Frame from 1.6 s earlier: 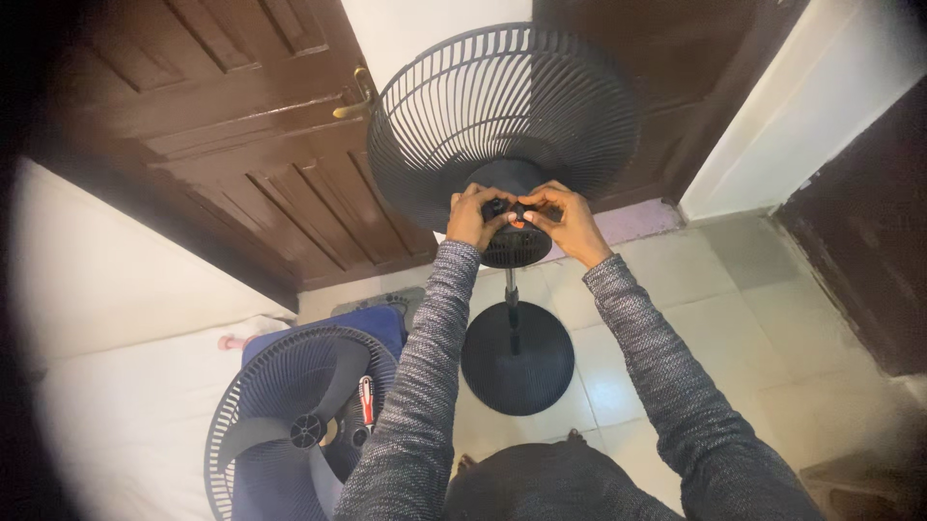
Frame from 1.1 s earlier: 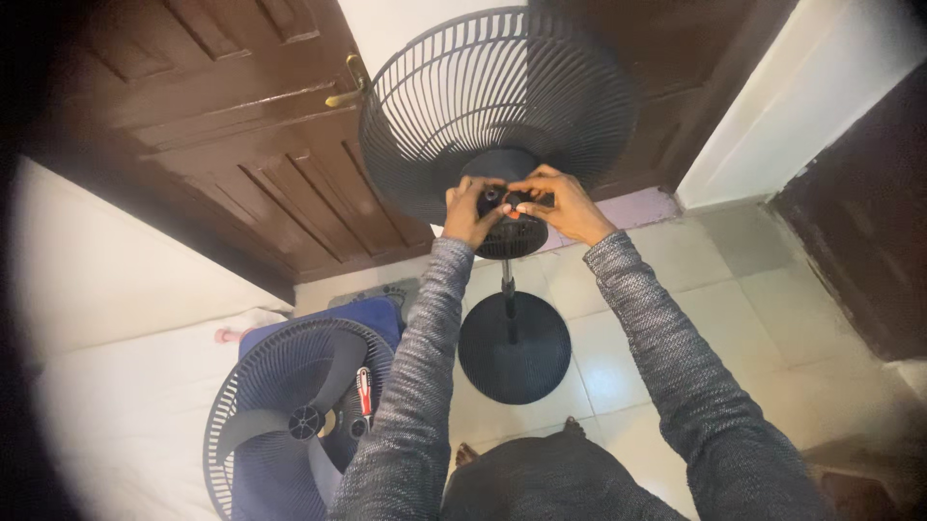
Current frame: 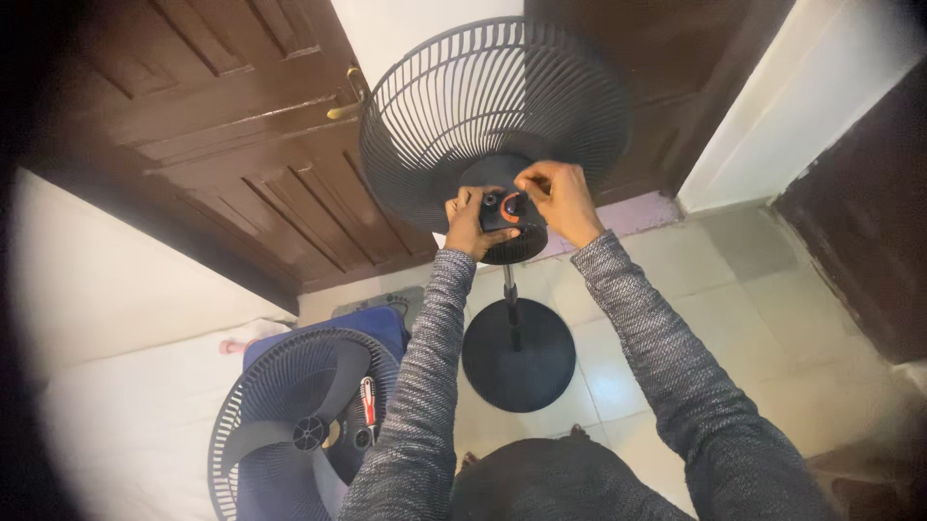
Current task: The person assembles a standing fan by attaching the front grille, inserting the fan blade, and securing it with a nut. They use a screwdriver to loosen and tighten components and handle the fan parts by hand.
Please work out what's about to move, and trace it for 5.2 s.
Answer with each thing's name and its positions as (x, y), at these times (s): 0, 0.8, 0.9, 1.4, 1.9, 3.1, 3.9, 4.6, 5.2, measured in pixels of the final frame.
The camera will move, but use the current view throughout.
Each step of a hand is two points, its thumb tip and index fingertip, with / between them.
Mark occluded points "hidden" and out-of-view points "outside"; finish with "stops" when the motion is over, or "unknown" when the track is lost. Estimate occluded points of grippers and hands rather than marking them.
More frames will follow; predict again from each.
black standing fan with rear grille: (498, 174) (498, 174) (498, 174) (498, 174) (508, 173) (519, 191) (513, 174) (526, 191) (521, 231)
left hand: (518, 238)/(499, 191) (524, 225)/(505, 199) (523, 227)/(505, 201) (509, 216)/(504, 200) (483, 227)/(464, 215) (436, 206)/(441, 198) (478, 236)/(410, 204) (468, 247)/(431, 183) (434, 267)/(430, 193)
right hand: (520, 184)/(518, 178) (514, 205)/(514, 196) (513, 203)/(515, 195) (519, 206)/(519, 197) (558, 192)/(526, 196) (497, 237)/(504, 224) (523, 251)/(517, 249) (505, 234)/(488, 234) (464, 271)/(472, 256)

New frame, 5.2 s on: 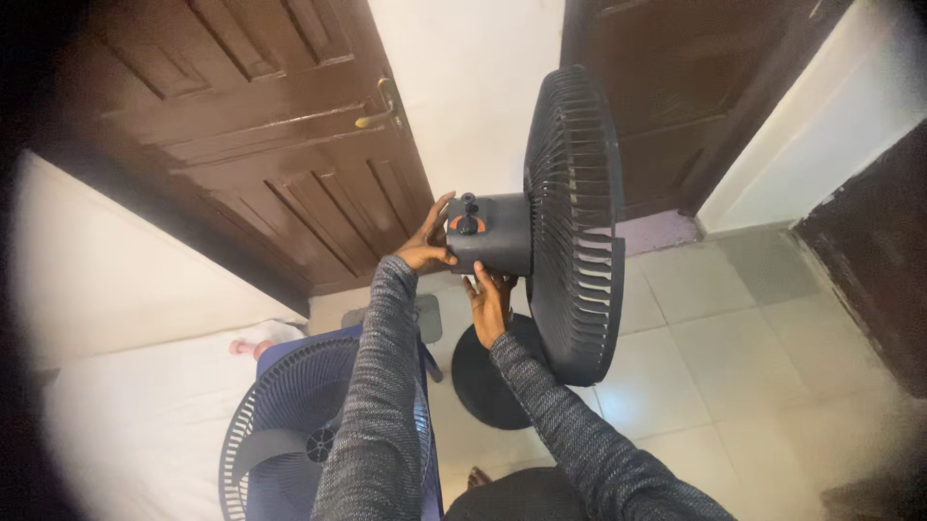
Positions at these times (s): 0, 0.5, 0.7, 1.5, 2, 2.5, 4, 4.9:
black standing fan with rear grille: (539, 233) (530, 216) (526, 214) (532, 213) (524, 214) (515, 212) (496, 252) (490, 215)
left hand: (452, 261)/(452, 189) (456, 251)/(440, 194) (466, 242)/(437, 194) (542, 231)/(520, 173) (592, 268)/(507, 196) (508, 266)/(482, 189) (504, 282)/(499, 274) (488, 232)/(492, 231)
right hand: (480, 267)/(488, 254) (472, 260)/(484, 250) (468, 265)/(489, 251) (583, 222)/(586, 178) (540, 263)/(526, 235) (488, 263)/(482, 235) (512, 260)/(509, 253) (494, 242)/(488, 229)

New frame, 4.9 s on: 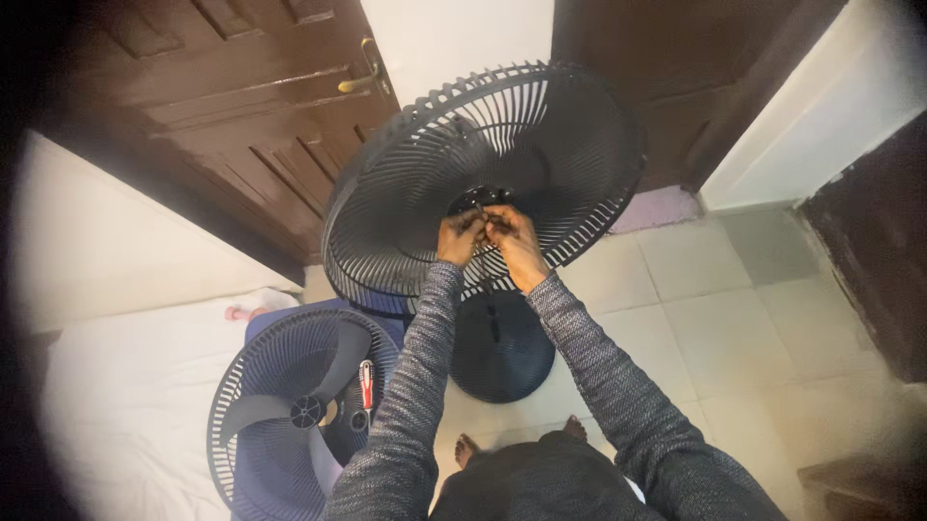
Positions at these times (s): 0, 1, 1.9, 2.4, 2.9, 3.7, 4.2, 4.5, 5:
left hand: (482, 217)/(486, 215) (489, 214)/(491, 211) (488, 225)/(495, 220) (493, 225)/(494, 211) (491, 226)/(493, 214) (491, 234)/(493, 218) (491, 231)/(493, 221) (470, 237)/(473, 220) (363, 306)/(366, 294)
right hand: (488, 227)/(481, 214) (489, 223)/(487, 208) (496, 231)/(491, 224) (500, 226)/(491, 218) (500, 230)/(492, 221) (499, 222)/(494, 229) (502, 222)/(494, 227) (510, 220)/(507, 217) (390, 293)/(381, 292)

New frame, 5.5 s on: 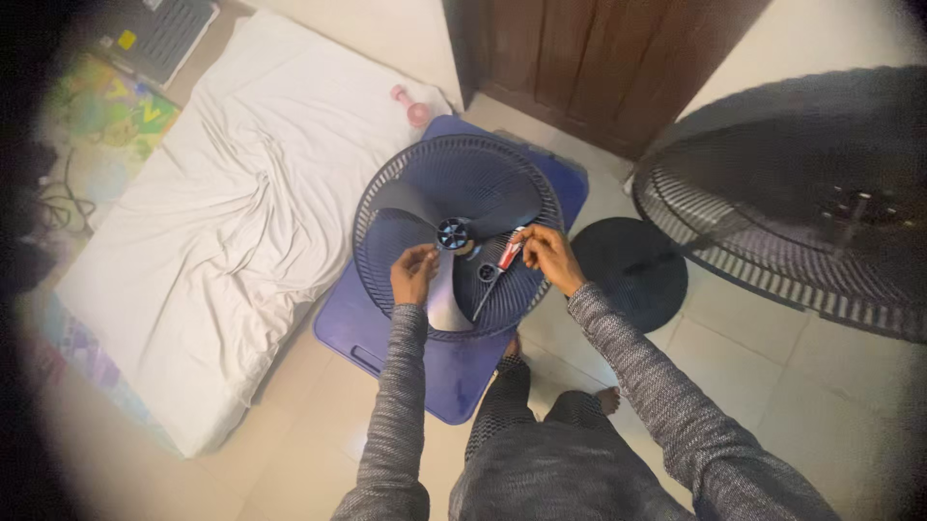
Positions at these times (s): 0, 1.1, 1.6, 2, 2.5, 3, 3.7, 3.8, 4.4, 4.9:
black three-blade fan propeller: (453, 234) (451, 240) (481, 227) (560, 254) (682, 257) (732, 245) (748, 244) (749, 248) (736, 269) (722, 306)
left hand: (432, 254)/(432, 249) (443, 249)/(438, 241) (461, 241)/(460, 234) (548, 270)/(547, 224) (654, 270)/(655, 241) (711, 253)/(723, 220) (723, 257)/(723, 231) (730, 263)/(741, 229) (709, 283)/(710, 244) (700, 332)/(752, 289)
right hand: (531, 242)/(515, 243) (462, 233)/(463, 224) (469, 245)/(487, 200) (575, 290)/(557, 239) (692, 289)/(721, 258) (732, 274)/(770, 241) (749, 269)/(777, 240) (747, 274)/(768, 249) (770, 304)/(807, 291) (746, 314)/(753, 295)

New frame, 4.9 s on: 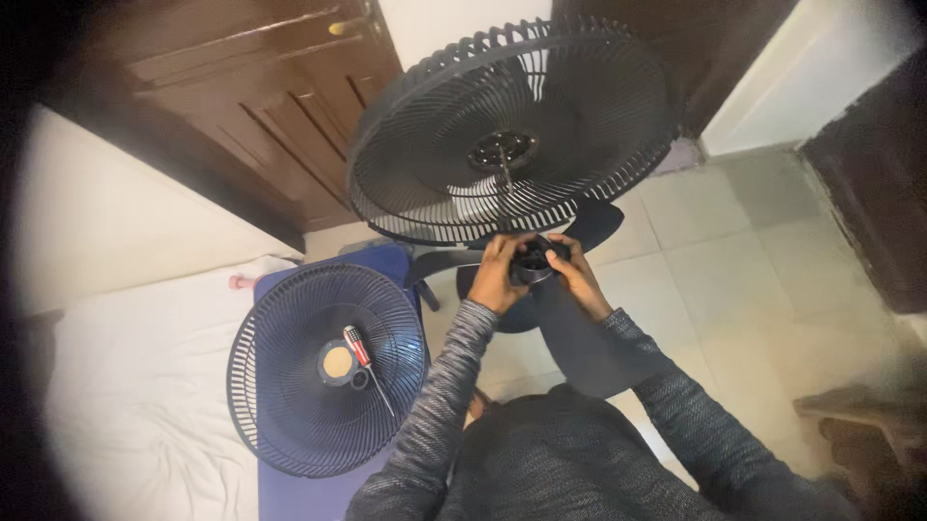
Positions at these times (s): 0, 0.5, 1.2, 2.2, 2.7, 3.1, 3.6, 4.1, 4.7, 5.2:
black three-blade fan propeller: (532, 262) (532, 267) (513, 272) (513, 279) (511, 272) (515, 268) (514, 255) (502, 219) (506, 208) (506, 202)
left hand: (531, 293)/(531, 238) (518, 266)/(520, 246) (495, 281)/(480, 267) (524, 303)/(507, 254) (511, 290)/(508, 260) (484, 296)/(506, 260) (493, 276)/(503, 242) (501, 242)/(487, 214) (504, 229)/(480, 201) (504, 225)/(479, 206)
right hand: (550, 254)/(548, 236) (536, 273)/(538, 241) (529, 277)/(533, 259) (528, 311)/(514, 275) (532, 291)/(521, 268) (537, 286)/(525, 262) (530, 277)/(521, 242) (511, 240)/(512, 201) (514, 226)/(516, 191) (514, 220)/(516, 189)

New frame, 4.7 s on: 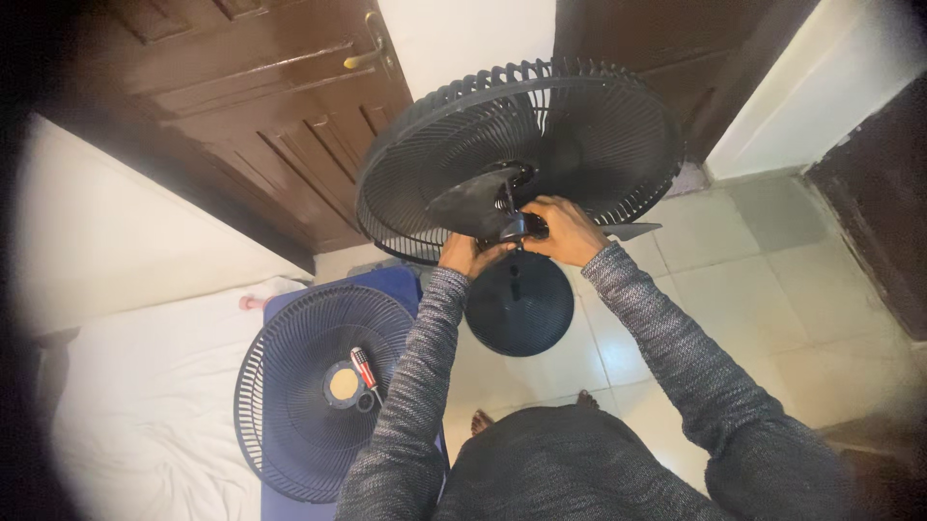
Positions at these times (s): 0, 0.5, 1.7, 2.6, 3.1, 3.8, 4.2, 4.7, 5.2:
black three-blade fan propeller: (516, 227) (516, 222) (511, 214) (503, 206) (505, 208) (508, 206) (503, 209) (498, 197) (497, 199)
left hand: (513, 248)/(490, 221) (514, 244)/(489, 226) (506, 231)/(493, 203) (498, 223)/(493, 207) (496, 223)/(472, 215) (501, 225)/(489, 203) (497, 229)/(481, 219) (499, 259)/(499, 251) (489, 234)/(487, 225)
right hand: (524, 245)/(525, 212) (524, 240)/(525, 210) (529, 226)/(537, 214) (516, 213)/(518, 192) (516, 220)/(531, 206) (522, 219)/(533, 220) (523, 217)/(528, 217) (490, 238)/(497, 203) (521, 236)/(523, 235)

